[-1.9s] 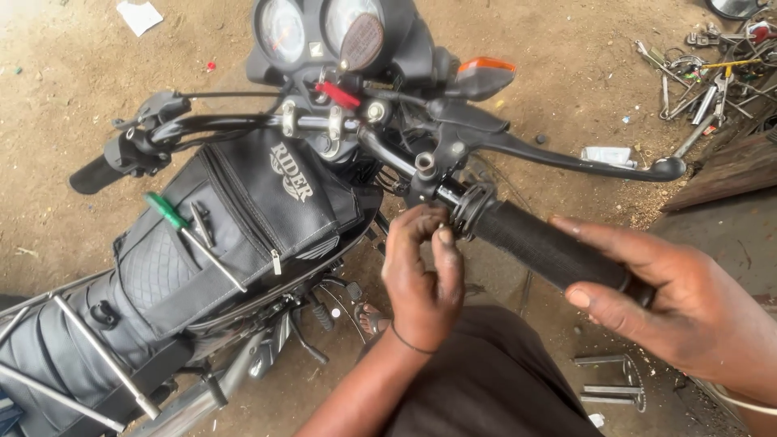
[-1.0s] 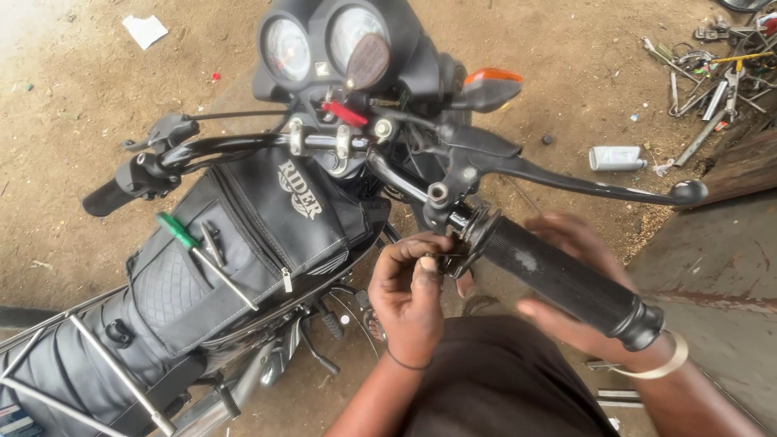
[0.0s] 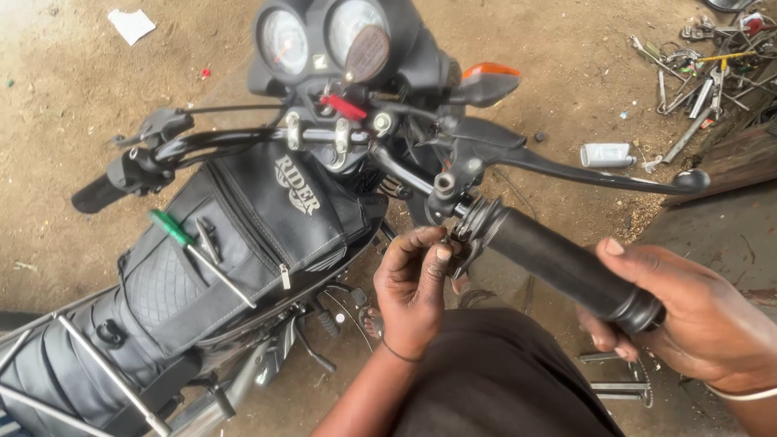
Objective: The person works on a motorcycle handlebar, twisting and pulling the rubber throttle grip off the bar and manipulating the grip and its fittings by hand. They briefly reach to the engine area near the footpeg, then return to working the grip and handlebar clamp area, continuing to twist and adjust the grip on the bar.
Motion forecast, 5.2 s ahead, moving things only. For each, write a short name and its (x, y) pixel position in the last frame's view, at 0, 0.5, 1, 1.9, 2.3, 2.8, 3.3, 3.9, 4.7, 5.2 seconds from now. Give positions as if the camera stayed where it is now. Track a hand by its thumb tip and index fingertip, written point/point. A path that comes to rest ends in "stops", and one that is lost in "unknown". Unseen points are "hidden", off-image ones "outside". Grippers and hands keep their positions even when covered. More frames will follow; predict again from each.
black rubber throttle grip: (566, 266) (578, 252) (575, 250) (583, 271) (583, 267) (562, 253) (575, 255) (571, 255) (600, 270) (620, 279)
small black throttle cable housing: (459, 251) (460, 247) (462, 225) hidden hidden hidden hidden (469, 241) hidden hidden
left hand: (444, 252)/(438, 235) (446, 254)/(449, 230) (457, 242)/(452, 237) (467, 243)/(458, 246) (493, 242)/(483, 238) (494, 249)/(487, 237) (521, 265)/(510, 244) (479, 253)/(440, 231) (494, 239)/(483, 231) (512, 251)/(499, 241)
right hand: (620, 246)/(585, 288) (634, 236)/(585, 272) (614, 230)/(548, 274) (633, 252)/(561, 288) (630, 250)/(564, 305) (525, 253)/(505, 221) (530, 205)/(520, 187) (515, 189)/(495, 175) (533, 197)/(510, 194) (559, 203)/(527, 202)

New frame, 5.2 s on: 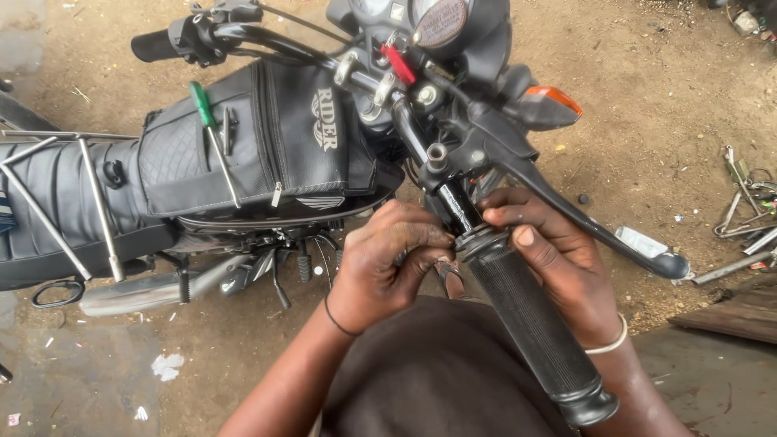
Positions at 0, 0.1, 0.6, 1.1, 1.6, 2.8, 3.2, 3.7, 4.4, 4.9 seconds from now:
black rubber throttle grip: (534, 325) (535, 325) (529, 317) (531, 317) (515, 301) (507, 312) (503, 304) (512, 296) (513, 294) (522, 320)
left hand: (453, 253)/(445, 237) (452, 253)/(446, 234) (449, 241)/(445, 227) (457, 244)/(461, 208) (528, 382)/(520, 281) (586, 363)/(582, 354) (590, 349)/(592, 346) (603, 364)/(604, 343) (608, 376)/(594, 355) (623, 357)/(582, 354)
right hand: (521, 232)/(496, 218) (520, 231)/(495, 220) (516, 225)/(491, 214) (513, 228)/(497, 220) (512, 234)/(501, 226) (504, 246)/(491, 242) (505, 230)/(489, 230) (508, 236)/(490, 232) (503, 250)/(483, 245) (495, 249)/(491, 237)

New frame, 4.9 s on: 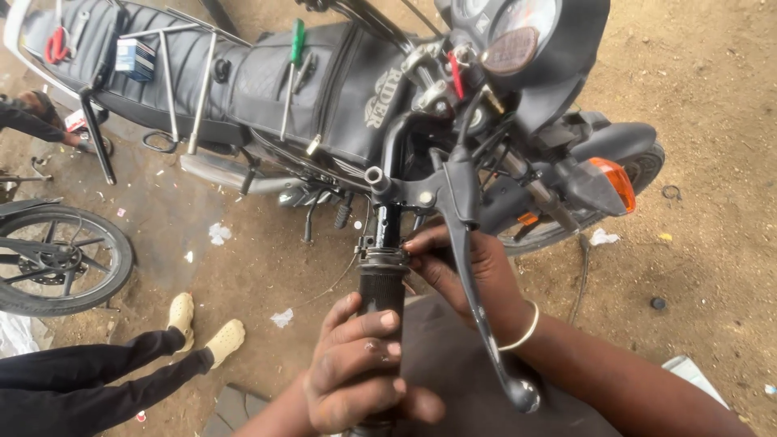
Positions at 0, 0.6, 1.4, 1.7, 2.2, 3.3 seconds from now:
black rubber throttle grip: (381, 330) (397, 321) (393, 317) (375, 323) (395, 317) (395, 308)
small black throttle cable housing: (367, 246) (435, 242) (435, 242) (435, 242) (393, 238) (380, 231)
left hand: (440, 412)/(392, 383) (399, 385)/(389, 369) (368, 242)/(373, 221) (372, 255)/(378, 233) (362, 215)/(376, 214) (354, 221)/(355, 202)
right hand: (416, 264)/(413, 252) (459, 355)/(450, 303) (370, 382)/(424, 292) (349, 375)/(412, 294) (367, 373)/(413, 286) (394, 367)/(383, 289)

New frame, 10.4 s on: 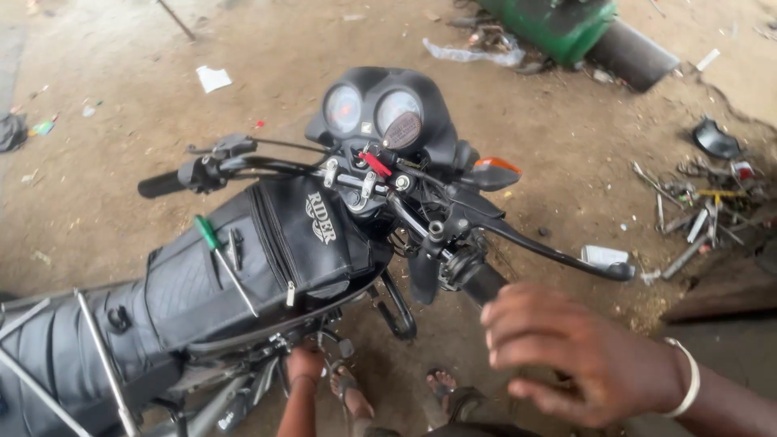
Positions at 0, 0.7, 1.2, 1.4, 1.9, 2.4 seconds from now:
black rubber throttle grip: (495, 295) (502, 298) (492, 291) (497, 291) (489, 286) (483, 279)
right hand: (512, 418)/(524, 394) (501, 336)/(509, 278) (480, 329)/(498, 257) (493, 332)/(505, 261) (508, 334)/(504, 269) (499, 326)/(496, 265)

